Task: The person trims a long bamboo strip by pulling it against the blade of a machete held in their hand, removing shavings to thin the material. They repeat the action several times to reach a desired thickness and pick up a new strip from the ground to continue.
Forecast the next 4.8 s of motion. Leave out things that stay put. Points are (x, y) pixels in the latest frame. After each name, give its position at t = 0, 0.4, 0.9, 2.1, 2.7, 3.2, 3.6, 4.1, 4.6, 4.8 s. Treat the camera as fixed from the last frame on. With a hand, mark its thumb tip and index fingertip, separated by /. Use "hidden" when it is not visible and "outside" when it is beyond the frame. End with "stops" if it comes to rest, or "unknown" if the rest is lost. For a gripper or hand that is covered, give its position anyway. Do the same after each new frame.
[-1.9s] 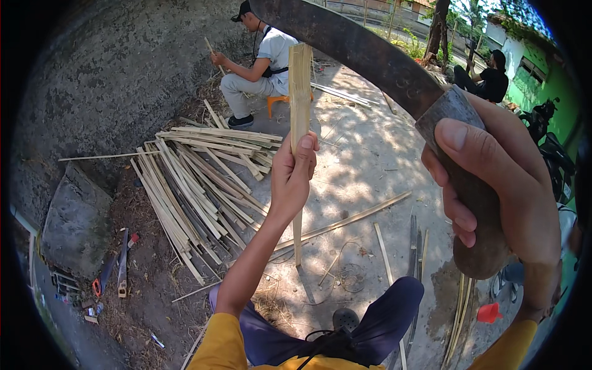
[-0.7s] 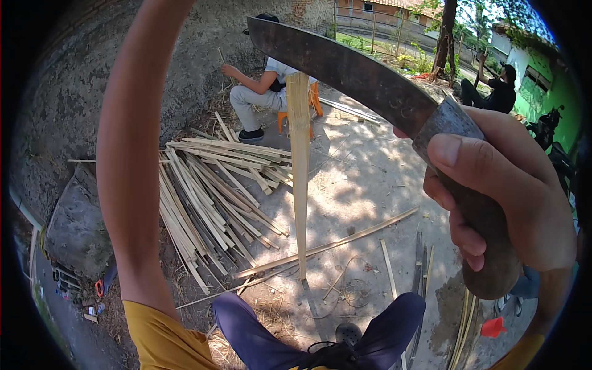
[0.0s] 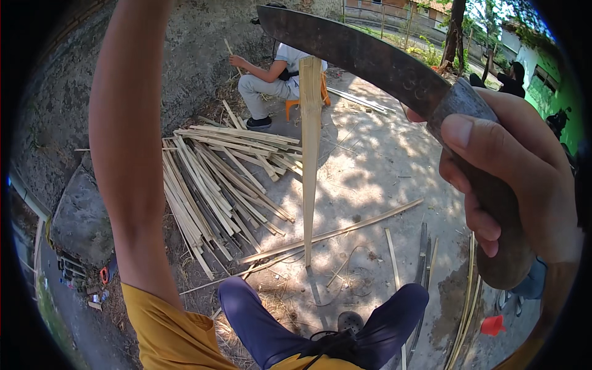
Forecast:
machete with wooden handle: (416, 88) (424, 89) (419, 89) (374, 68) (317, 217) (377, 259) (362, 275) (406, 268) (368, 280) (336, 290)
long wide bamboo strip: (310, 153) (320, 164) (310, 171) (315, 149) (298, 233) (338, 261) (336, 277) (355, 274) (333, 274) (319, 283)
right hand: (449, 115)/(443, 135) (454, 114)/(450, 128) (449, 121)/(447, 136) (417, 106)/(410, 105) (366, 358)/(388, 299) outside/(419, 347) outside outside outside outside

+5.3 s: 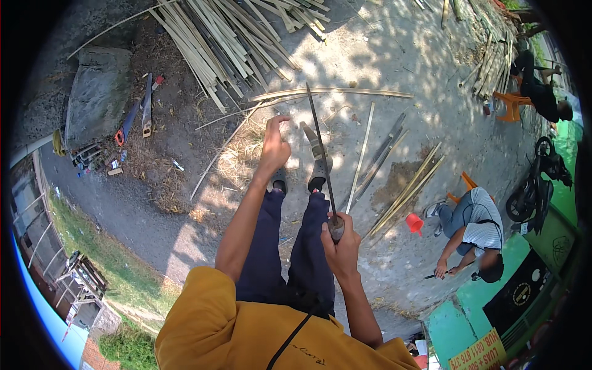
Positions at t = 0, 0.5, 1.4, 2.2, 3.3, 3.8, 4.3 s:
machete with wooden handle: (326, 168) (318, 179) (393, 165) (373, 157) (341, 161) (318, 150) (323, 139)
long wide bamboo strip: (311, 138) (325, 137) (345, 137) (349, 131) (312, 130) (295, 133) (294, 121)
left hand: (282, 137)/(286, 116) (369, 144)/(374, 124) (355, 129)/(334, 137) (340, 128)/(338, 127) (252, 203)/(241, 190) (243, 207)/(231, 195) (233, 217)/(223, 207)
right hand: (324, 224)/(334, 213) (319, 217)/(330, 205) (357, 238)/(363, 227) (347, 220)/(350, 211) (334, 215)/(339, 208) (313, 200)/(322, 193) (312, 192)/(321, 185)

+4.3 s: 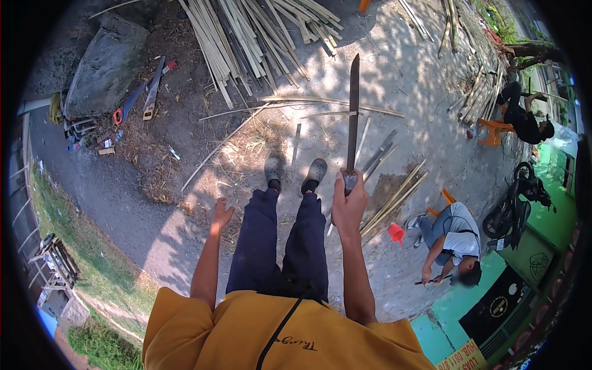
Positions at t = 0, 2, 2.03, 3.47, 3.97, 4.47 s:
machete with wooden handle: (352, 131) (342, 121) (343, 121) (415, 136) (407, 146) (381, 126)
long wide bamboo strip: (331, 113) (334, 108) (334, 109) (359, 109) (357, 114) (346, 111)
left hand: (233, 206)/(223, 196) (239, 179)/(231, 165) (242, 175)/(234, 160) (306, 92)/(301, 79) (297, 85)/(288, 71) (290, 84)/(281, 72)
right hand: (339, 173)/(344, 170) (337, 147)/(342, 151) (340, 148)/(345, 152) (414, 147)/(417, 138) (403, 159)/(408, 153) (382, 137)/(382, 135)

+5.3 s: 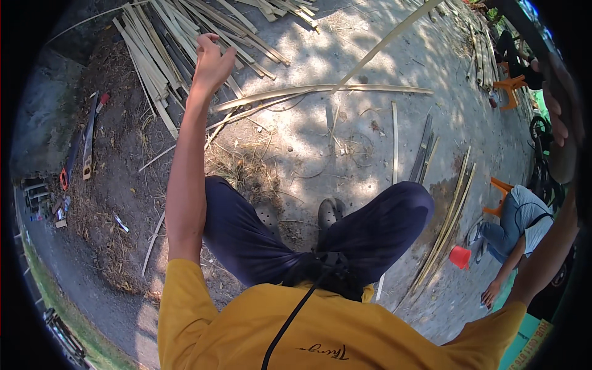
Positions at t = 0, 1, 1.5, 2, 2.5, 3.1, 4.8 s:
machete with wooden handle: (541, 55) (482, 19) (444, 50) (424, 42) (449, 44) (476, 48) (408, 86)
long wide bamboo strip: (386, 42) (392, 19) (373, 40) (355, 43) (370, 42) (386, 40) (405, 53)
left hand: (230, 46)/(209, 38) (235, 58)/(213, 45) (224, 48)/(199, 40) (214, 39)/(187, 35) (220, 33)/(193, 28) (220, 34)/(193, 27) unknown
right hand: (516, 51)/(503, 70) (498, 26)/(480, 37) (460, 54)/(447, 70) (436, 47)/(432, 67) unknown

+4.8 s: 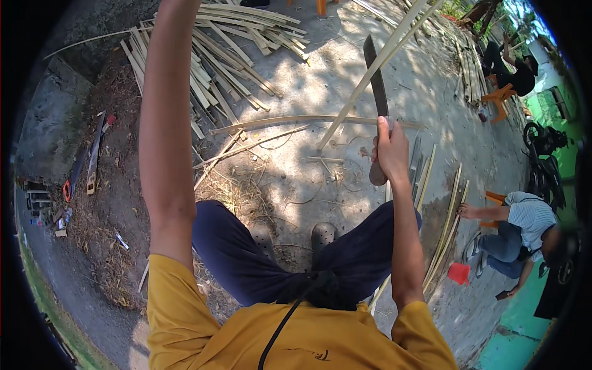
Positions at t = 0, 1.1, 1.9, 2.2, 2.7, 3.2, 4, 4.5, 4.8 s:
machete with wooden handle: (380, 100) (354, 119) (344, 134) (340, 149) (342, 164) (341, 146) (335, 143) (328, 158) (333, 150)
long wide bamboo strip: (375, 67) (374, 55) (358, 35) (396, 43) (400, 67) (398, 63) (406, 65) (382, 51) (374, 55)
thin narrow bamboo strip: (393, 52) (392, 51) (371, 29) (418, 44) (422, 66) (418, 62) (426, 72) (419, 48) (414, 45)
right hand: (381, 115)/(378, 130) (353, 132)/(354, 142) (343, 143)/(349, 155) (338, 168)/(339, 175) (341, 184)/(341, 192) (344, 162)/(345, 169) (335, 153)/(337, 164) (329, 164)/(334, 173) (335, 159)/(339, 169)

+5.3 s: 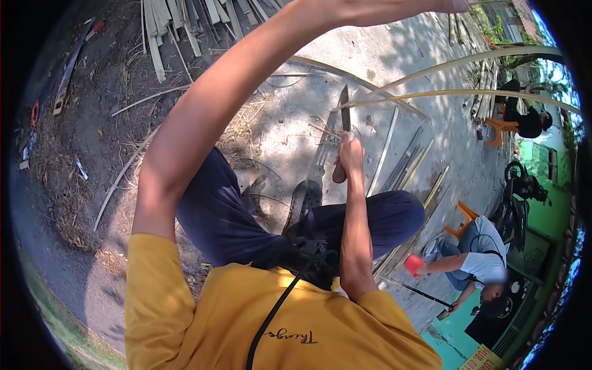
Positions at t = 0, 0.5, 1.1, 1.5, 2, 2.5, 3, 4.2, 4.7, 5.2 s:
machete with wooden handle: (346, 125) (362, 123) (451, 132) (372, 132) (348, 139) (340, 124) stops
long wide bamboo strip: (439, 68) (454, 43) (198, 2) (150, 35) (129, 75) (103, 117) (102, 139) (120, 127) hidden hidden
thin narrow bamboo strip: (458, 92) (467, 100) (398, 144) (324, 128) stops
left hand: (448, 4)/outside (446, 46)/(454, 38) outside outside (68, 61)/(80, 53) (54, 121)/(65, 107) (39, 148)/(52, 131) unknown
right hand: (347, 127)/(344, 142) (365, 129)/(353, 137) (446, 147)/(432, 149) (364, 145)/(374, 143) (345, 160)/(357, 151) (271, 115)/(270, 104) (264, 127)/(266, 117) (282, 120)/(275, 101) (368, 70)/(361, 72) (367, 115)/(369, 108)

